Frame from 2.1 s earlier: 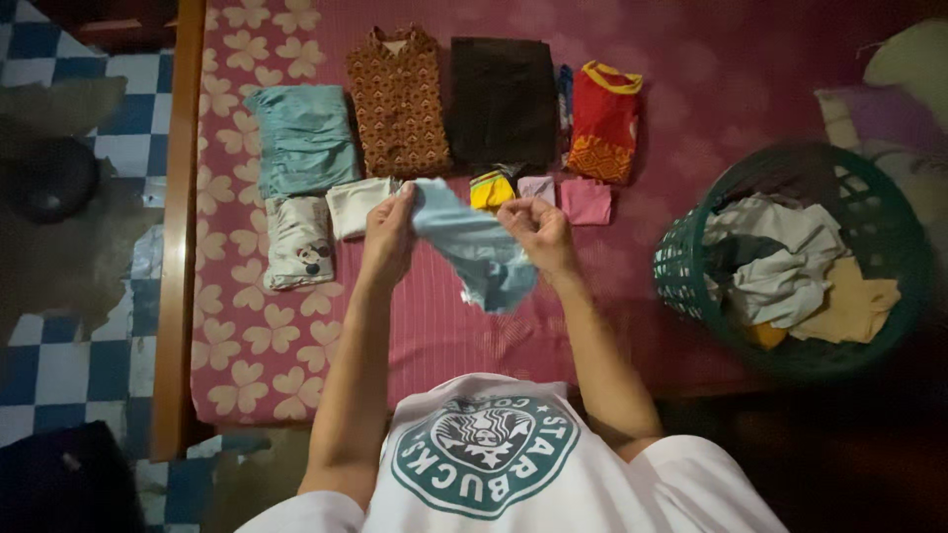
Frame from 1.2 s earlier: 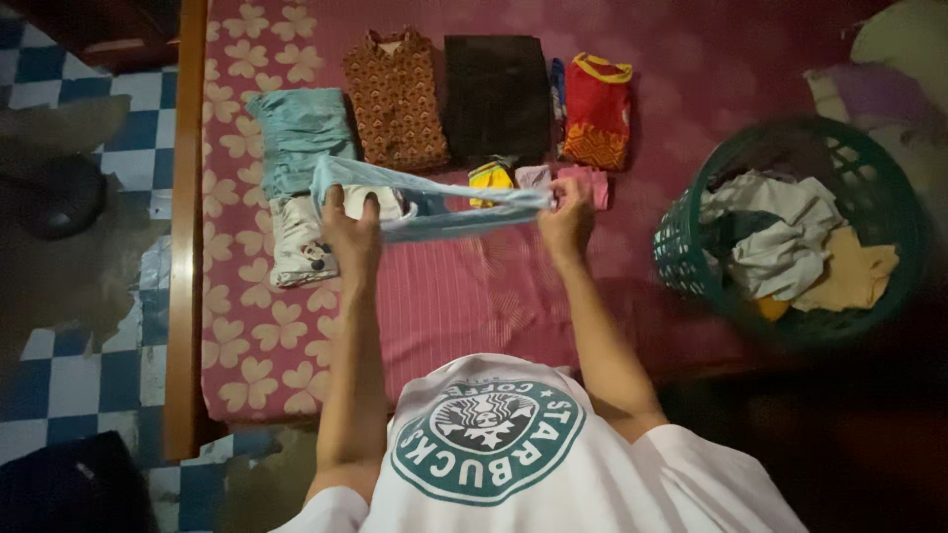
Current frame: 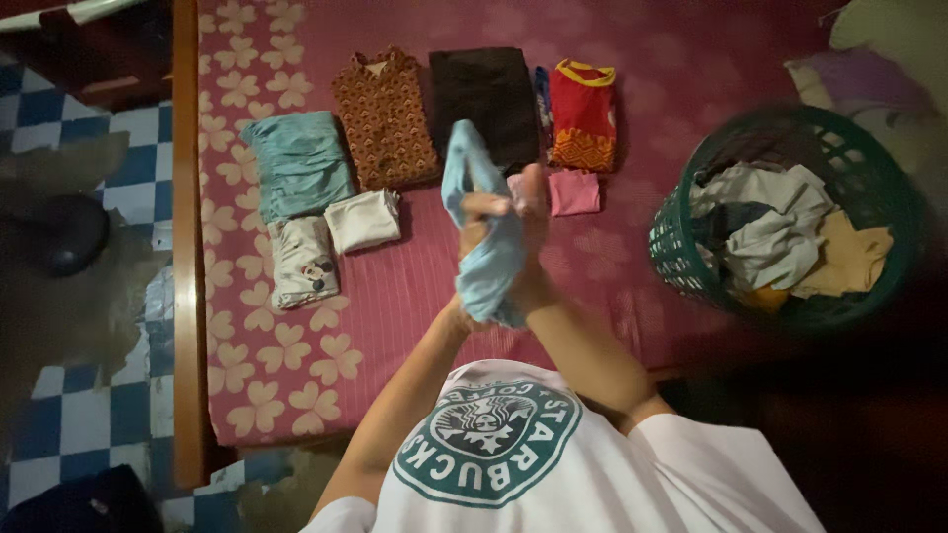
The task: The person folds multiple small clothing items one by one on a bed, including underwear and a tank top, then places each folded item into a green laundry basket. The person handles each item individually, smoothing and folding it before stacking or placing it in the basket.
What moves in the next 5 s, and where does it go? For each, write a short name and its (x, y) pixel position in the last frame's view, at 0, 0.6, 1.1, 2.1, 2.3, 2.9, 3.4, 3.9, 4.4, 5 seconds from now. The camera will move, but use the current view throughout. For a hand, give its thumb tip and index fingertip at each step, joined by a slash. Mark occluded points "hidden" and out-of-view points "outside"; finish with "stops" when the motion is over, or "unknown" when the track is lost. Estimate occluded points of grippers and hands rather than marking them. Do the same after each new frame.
light blue underwear: (489, 259) (472, 223) (532, 243) (450, 238) (452, 253) (453, 250) (505, 257) (474, 276) (474, 253) (467, 139)
left hand: (481, 237)/(512, 237) (377, 212)/(374, 246) (491, 300)/(500, 316) (366, 201)/(365, 198) (349, 192)/(347, 193) (367, 208)/(367, 210) (501, 236)/(500, 221) (475, 242)/(479, 245) (407, 231)/(384, 249) (387, 219)/(360, 191)
right hand: (538, 166)/(463, 157) (613, 176)/(554, 157) (605, 162)/(561, 199) (515, 245)/(528, 245) (534, 232)/(535, 252) (538, 260)/(542, 263) (489, 229)/(486, 223) (496, 238)/(484, 242) (546, 248)/(548, 246) (548, 178)/(558, 143)

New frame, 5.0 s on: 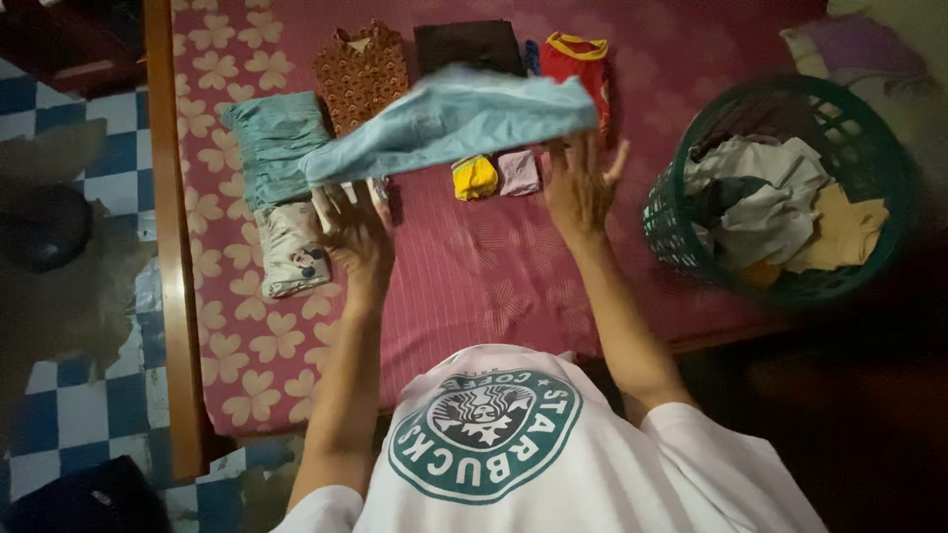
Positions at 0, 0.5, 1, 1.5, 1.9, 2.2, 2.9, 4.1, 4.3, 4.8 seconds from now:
light blue underwear: (459, 121) (463, 215) (464, 229) (462, 252) (463, 231) (471, 306) (473, 261) (471, 241) (459, 256) (453, 258)
left hand: (378, 206)/(349, 177) (388, 237)/(378, 214) (380, 250)/(378, 257) (375, 236)/(375, 241) (383, 257)/(387, 259) (398, 294)/(397, 299) (447, 280)/(444, 269) (487, 261)/(487, 253) (504, 266)/(506, 248) (430, 258)/(407, 257)
right hand: (544, 162)/(554, 124) (536, 228)/(545, 181) (538, 236)/(549, 218) (547, 212)/(546, 212) (546, 231)/(541, 228) (537, 273)/(537, 273) (508, 259)/(514, 252) (508, 237)/(527, 232) (514, 250)/(524, 249) (470, 259)/(474, 254)

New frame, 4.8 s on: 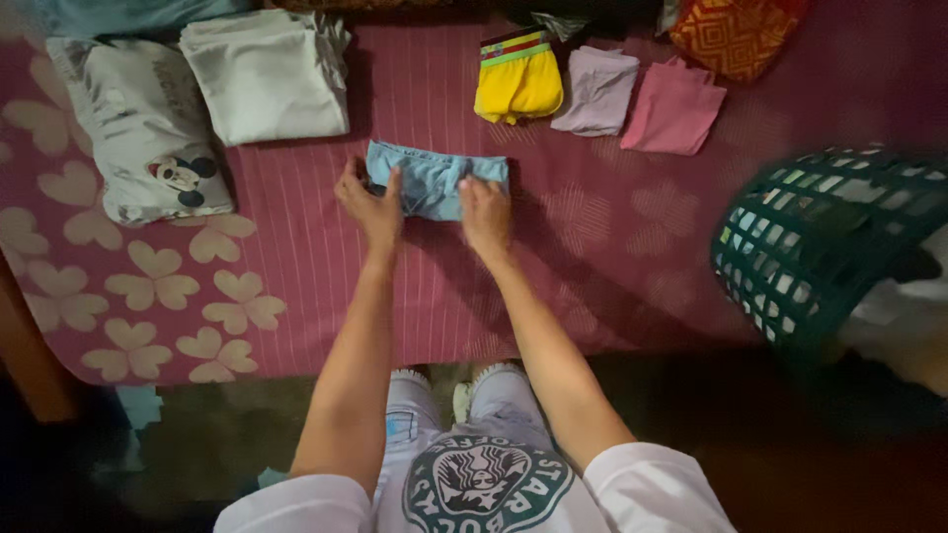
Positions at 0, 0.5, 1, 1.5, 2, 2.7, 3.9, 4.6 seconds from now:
light blue underwear: (436, 184) (470, 168) (553, 200) (610, 63) stops
small white garment: (904, 311) (904, 311) (904, 311) (904, 311) (904, 311) (895, 291) (514, 297) (533, 314)
small dark grey garment: (913, 285) (913, 285) (913, 285) (913, 285) (913, 285) (867, 251) (482, 248) (353, 433)
left hand: (396, 168)/(354, 155) (453, 171)/(458, 178) (535, 173)/(544, 178) (595, 119)/(624, 81) (586, 172)/(615, 128) (842, 328)/(885, 321) (471, 256)/(455, 252) (462, 338)/(477, 331)
right hand: (461, 181)/(467, 170) (487, 180)/(510, 166) (564, 180)/(558, 175) (596, 92)/(607, 79) (557, 241)/(574, 209) (855, 259)/(896, 252) (583, 275)/(569, 275) (596, 331)/(590, 308)

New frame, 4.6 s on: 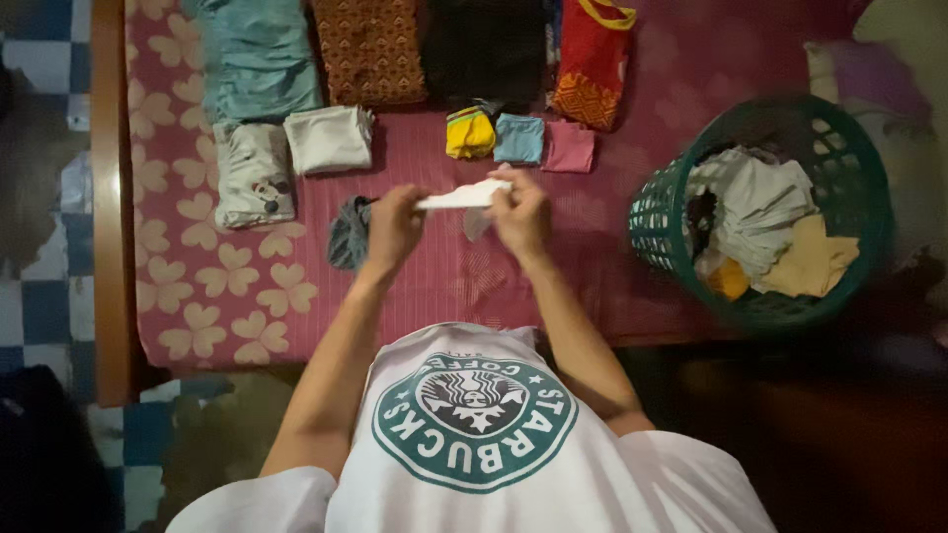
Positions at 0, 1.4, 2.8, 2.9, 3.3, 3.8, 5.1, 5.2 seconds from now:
small white garment: (465, 197) (476, 230) (460, 166) (461, 165) (476, 159) (446, 214) (477, 192) (474, 186)
left hand: (423, 205)/(429, 191) (429, 164)/(448, 169) (312, 169)/(313, 159) (316, 154)/(327, 139) (286, 176)/(305, 150) (428, 170)/(463, 150) (371, 144)/(393, 141) (365, 137)/(385, 136)
right hand: (497, 188)/(493, 178) (522, 181)/(518, 178) (593, 139)/(594, 129) (594, 129)/(598, 118) (636, 159)/(627, 151) (520, 247)/(518, 226) (580, 176)/(570, 169) (580, 171)/(567, 167)

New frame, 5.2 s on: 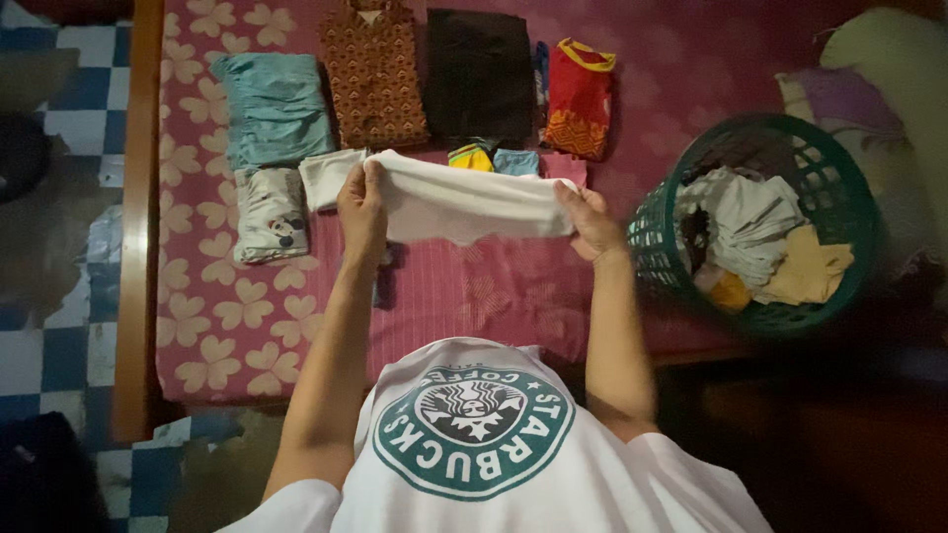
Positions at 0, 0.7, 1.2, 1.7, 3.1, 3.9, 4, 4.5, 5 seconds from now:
small white garment: (468, 201) (461, 195) (452, 208) (446, 185) (464, 220) (460, 181) (468, 188) (467, 188) (460, 199)
left hand: (370, 162)/(388, 162) (324, 167)/(344, 172) (347, 164)/(357, 164) (360, 154)/(326, 121) (449, 175)/(458, 174) (335, 143)/(344, 137) (369, 165)/(373, 149) (361, 166)/(371, 155) (358, 174)/(358, 160)
right hand: (565, 189)/(555, 189) (591, 175)/(587, 173) (571, 169)/(579, 166) (531, 187)/(537, 161) (473, 200)/(465, 190) (582, 150)/(577, 152) (582, 148)/(577, 148) (575, 143)/(574, 137) (569, 159)/(570, 148)

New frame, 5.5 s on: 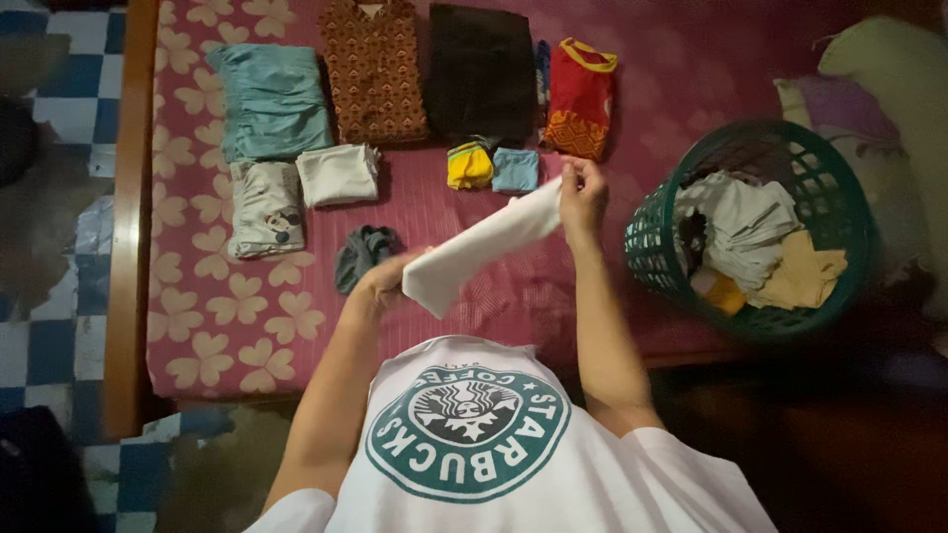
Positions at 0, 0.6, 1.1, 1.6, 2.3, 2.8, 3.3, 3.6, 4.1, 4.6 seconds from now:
small white garment: (481, 244) (466, 153) (479, 128) (499, 136) (461, 203) (465, 206) (484, 189) (472, 182) (471, 208) (441, 227)
left hand: (424, 238)/(440, 247) (390, 142)/(382, 111) (381, 95)/(369, 73) (392, 105)/(390, 102) (426, 138)/(426, 144) (461, 175)/(464, 176) (448, 190)/(437, 178) (448, 168)/(435, 150) (454, 213)/(456, 196) (435, 256)/(439, 244)
right hand: (569, 165)/(566, 161) (575, 151)/(580, 122) (597, 95)/(605, 86) (628, 84)/(623, 85) (525, 217)/(517, 217) (472, 191)/(467, 181) (514, 159)/(520, 155) (503, 187)/(524, 142) (477, 221)/(474, 201) (457, 256)/(447, 242)

